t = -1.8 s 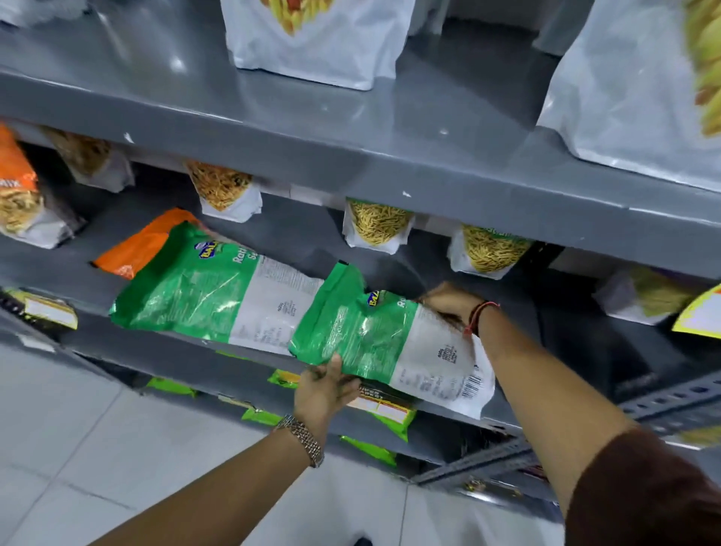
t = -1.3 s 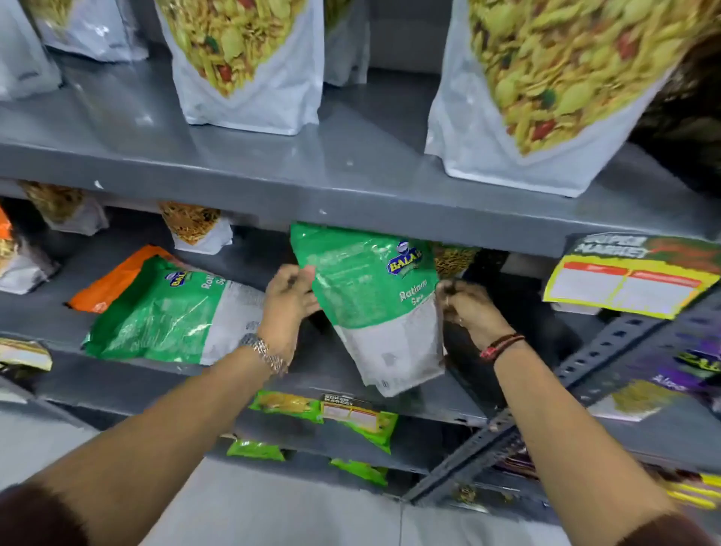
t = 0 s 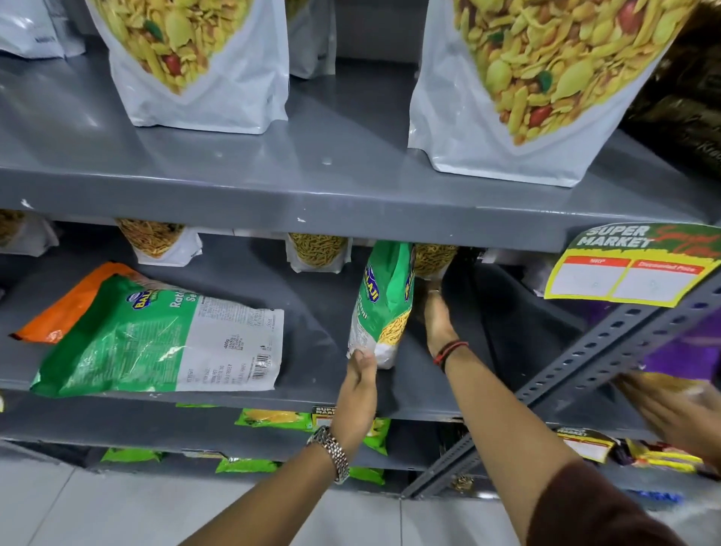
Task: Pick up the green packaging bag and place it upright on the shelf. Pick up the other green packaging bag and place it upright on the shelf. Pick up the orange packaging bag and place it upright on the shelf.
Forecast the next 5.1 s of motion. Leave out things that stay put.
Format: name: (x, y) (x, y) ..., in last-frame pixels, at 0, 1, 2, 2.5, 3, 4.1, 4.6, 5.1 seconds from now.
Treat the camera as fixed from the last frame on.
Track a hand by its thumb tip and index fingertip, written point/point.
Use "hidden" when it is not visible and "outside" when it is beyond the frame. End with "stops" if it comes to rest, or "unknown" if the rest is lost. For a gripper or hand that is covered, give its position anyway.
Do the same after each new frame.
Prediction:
green Balaji Ratlami Sev bag: (383, 304) (439, 300) stops
green Balaji Ratlami Sev bag: (167, 341) (167, 341) (293, 287) (314, 289) (309, 299) (312, 278) stops
orange Balaji Tikha Mitha Mix bag: (70, 306) (70, 306) (70, 306) (70, 306) (70, 306) (70, 306) (64, 314) outside
left hand: (369, 350)/(365, 342) (299, 395)/(307, 394) (286, 335)/(278, 307) (285, 318)/(279, 292) (278, 365)/(271, 323) (195, 321)/(206, 309) (78, 342)/(92, 358) outside/(10, 305)
right hand: (428, 280)/(416, 290) (353, 339)/(342, 335) (363, 321)/(356, 315) (355, 333)/(347, 329) (344, 312)/(344, 306) (275, 352)/(268, 346) (163, 269)/(177, 277) (152, 290)/(128, 286)

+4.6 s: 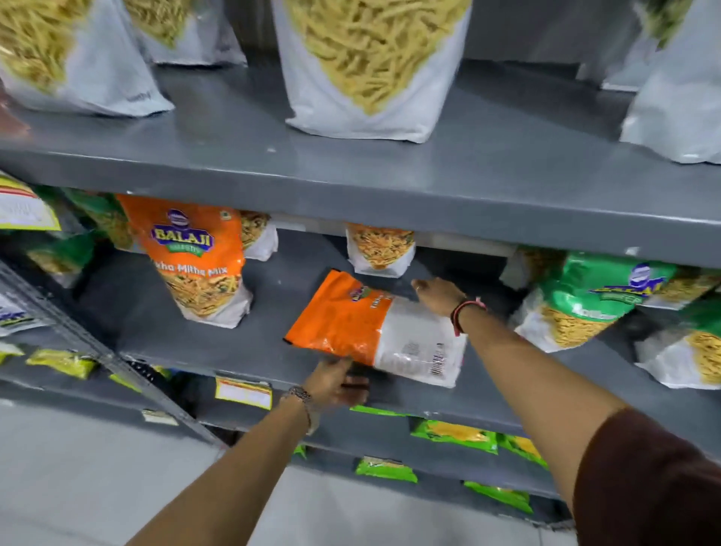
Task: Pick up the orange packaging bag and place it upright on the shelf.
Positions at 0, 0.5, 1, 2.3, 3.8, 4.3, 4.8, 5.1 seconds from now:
orange Balaji Tikha Mitha Mix bag: (377, 330) (337, 307) (338, 278) (355, 283) (369, 278) (369, 278) (372, 279) (376, 285)
orange Balaji Tikha Mitha Mix bag: (189, 259) (189, 259) (189, 259) (189, 259) (231, 262) (206, 262) stops
left hand: (354, 353)/(359, 369) (307, 314)/(314, 315) (301, 254)/(307, 260) (372, 330)/(351, 297) (205, 304)/(197, 280) (265, 340)/(258, 322) (356, 329)/(343, 298) (358, 329)/(348, 299)
right hand: (419, 285)/(418, 292) (422, 308)/(409, 303) (406, 289)/(395, 286) (410, 273)/(390, 276) (213, 299)/(243, 276) (360, 363)/(392, 340) (375, 330)/(405, 302) (379, 330)/(407, 305)

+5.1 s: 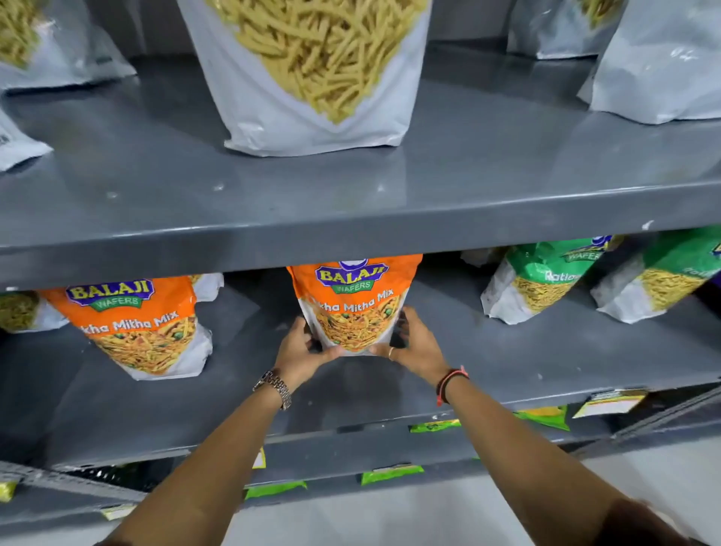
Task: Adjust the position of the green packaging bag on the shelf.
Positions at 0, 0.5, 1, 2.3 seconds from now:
green Balaji Ratlami Sev bag: (659, 274) (659, 274) (659, 274) (644, 264)
left hand: (344, 352)/(323, 321) (425, 355)/(416, 346) (531, 254)/(535, 260) (662, 305)/(612, 283)
right hand: (367, 347)/(386, 312) (583, 319)/(588, 310) (549, 317)/(555, 271) (656, 327)/(680, 284)

